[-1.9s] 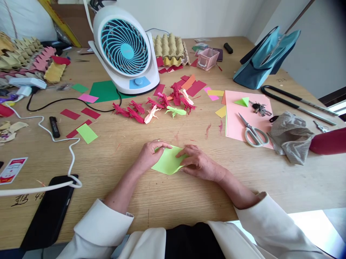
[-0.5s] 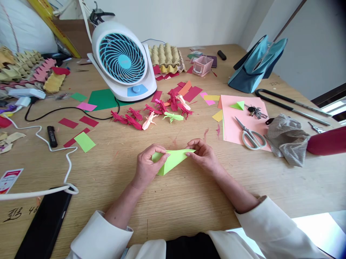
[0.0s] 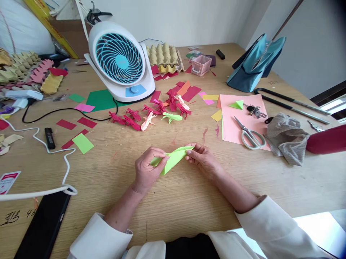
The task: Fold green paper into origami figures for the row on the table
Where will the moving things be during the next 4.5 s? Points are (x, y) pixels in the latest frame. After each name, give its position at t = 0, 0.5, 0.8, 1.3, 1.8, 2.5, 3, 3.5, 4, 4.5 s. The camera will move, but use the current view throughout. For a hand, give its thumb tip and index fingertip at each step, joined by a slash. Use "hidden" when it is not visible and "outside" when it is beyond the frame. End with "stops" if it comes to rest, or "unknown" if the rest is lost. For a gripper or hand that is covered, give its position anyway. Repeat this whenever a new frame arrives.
light green paper sheet: (172, 158) (172, 157) (172, 159) (170, 162) (169, 166) stops
left hand: (167, 156)/(165, 158) (167, 156)/(164, 155) (167, 155)/(166, 149) (166, 154)/(167, 155) (171, 159)/(166, 161) stops
right hand: (187, 151)/(186, 148) (189, 149)/(188, 147) (189, 148)/(191, 147) (186, 150)/(188, 150) (181, 154)/(183, 153) (180, 155)/(183, 158) (183, 152)/(183, 156) (184, 152)/(182, 156) (185, 152)/(183, 155) (186, 150)/(185, 155)

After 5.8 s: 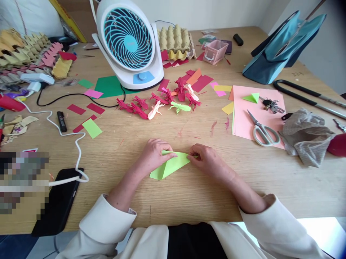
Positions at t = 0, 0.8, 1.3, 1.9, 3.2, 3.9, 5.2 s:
light green paper sheet: (170, 165) (180, 160) (169, 156) (167, 159) (168, 158) (169, 156) (168, 143)
left hand: (176, 154)/(170, 156) (179, 161)/(179, 160) (181, 174)/(185, 165) (186, 180)/(188, 164) (181, 194)/(177, 169) (175, 199)/(171, 174) (165, 151)/(166, 152)
right hand: (190, 157)/(192, 160) (188, 157)/(186, 162) (194, 164)/(187, 165) (196, 173)/(186, 164) (186, 181)/(180, 167) (169, 186)/(164, 168) (177, 155)/(179, 151)

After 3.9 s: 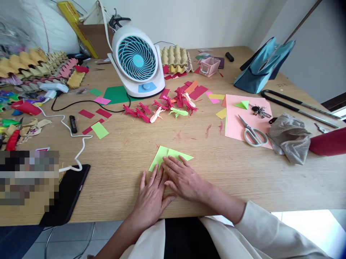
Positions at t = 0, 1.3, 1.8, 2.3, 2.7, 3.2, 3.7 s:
light green paper sheet: (168, 155) (168, 143) (171, 138) (172, 139) (170, 140) (170, 137) (171, 134)
left hand: (174, 194)/(170, 171) (165, 149)/(166, 151) (166, 147)/(169, 142) (171, 147)/(174, 147) (164, 144)/(166, 145) (156, 139)/(158, 140) (151, 139)/(155, 138)
right hand: (168, 181)/(164, 164) (176, 153)/(177, 150) (180, 150)/(178, 150) (177, 149)/(178, 152) (185, 143)/(185, 146) (190, 138)/(187, 141) (195, 136)/(191, 138)

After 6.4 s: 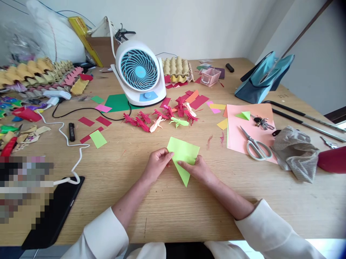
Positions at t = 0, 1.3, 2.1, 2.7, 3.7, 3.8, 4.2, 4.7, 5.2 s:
light green paper sheet: (183, 156) (178, 144) (168, 143) (170, 144) (165, 143) (166, 144) (168, 146) stops
white-handled scissors: (255, 145) (255, 145) (252, 142) (252, 139) (196, 169) stops
left hand: (173, 151)/(170, 158) (169, 140)/(160, 141) (162, 142)/(163, 141) (165, 145)/(167, 143) (165, 145)/(163, 136) (166, 146)/(165, 136) (168, 148)/(167, 138) stops

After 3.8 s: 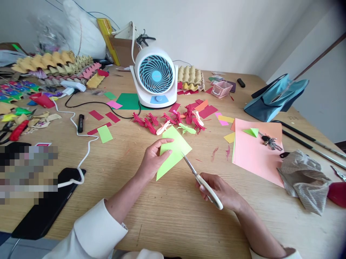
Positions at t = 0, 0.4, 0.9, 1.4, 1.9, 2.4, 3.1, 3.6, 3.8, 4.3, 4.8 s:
light green paper sheet: (173, 150) (175, 152) (175, 152) (175, 153) (175, 153) (175, 153) (179, 156) (178, 156) (178, 156) (180, 159) (182, 158)
left hand: (173, 152)/(173, 142) (175, 154)/(175, 143) (176, 155)/(176, 144) (175, 154)/(176, 144) (175, 154)/(175, 144) (175, 154)/(176, 144) (179, 158)/(180, 147) (179, 158)/(177, 141) (179, 159)/(177, 142) (182, 161)/(181, 144) (180, 157)/(175, 154)

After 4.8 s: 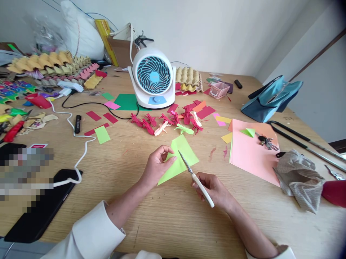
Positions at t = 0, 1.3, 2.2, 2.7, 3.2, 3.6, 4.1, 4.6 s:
light green paper sheet: (179, 158) (181, 165) (180, 174) (181, 177) (181, 178) (179, 172) (179, 163) (178, 159)
white-handled scissors: (195, 178) (196, 178) (196, 177) (196, 177) (197, 177) (219, 159) (257, 161) hidden
left hand: (178, 158)/(173, 154) (180, 162)/(180, 160) (182, 165)/(182, 164) (184, 166)/(184, 165) (184, 167)/(184, 165) (179, 162)/(180, 160) (175, 158)/(176, 152) (173, 157)/(175, 150)
right hand: (190, 184)/(197, 190) (191, 183)/(195, 189) (191, 183)/(197, 189) (193, 184)/(199, 189) (192, 181)/(200, 188) (218, 165)/(223, 169) (257, 165)/(263, 168) (241, 146)/(242, 142)

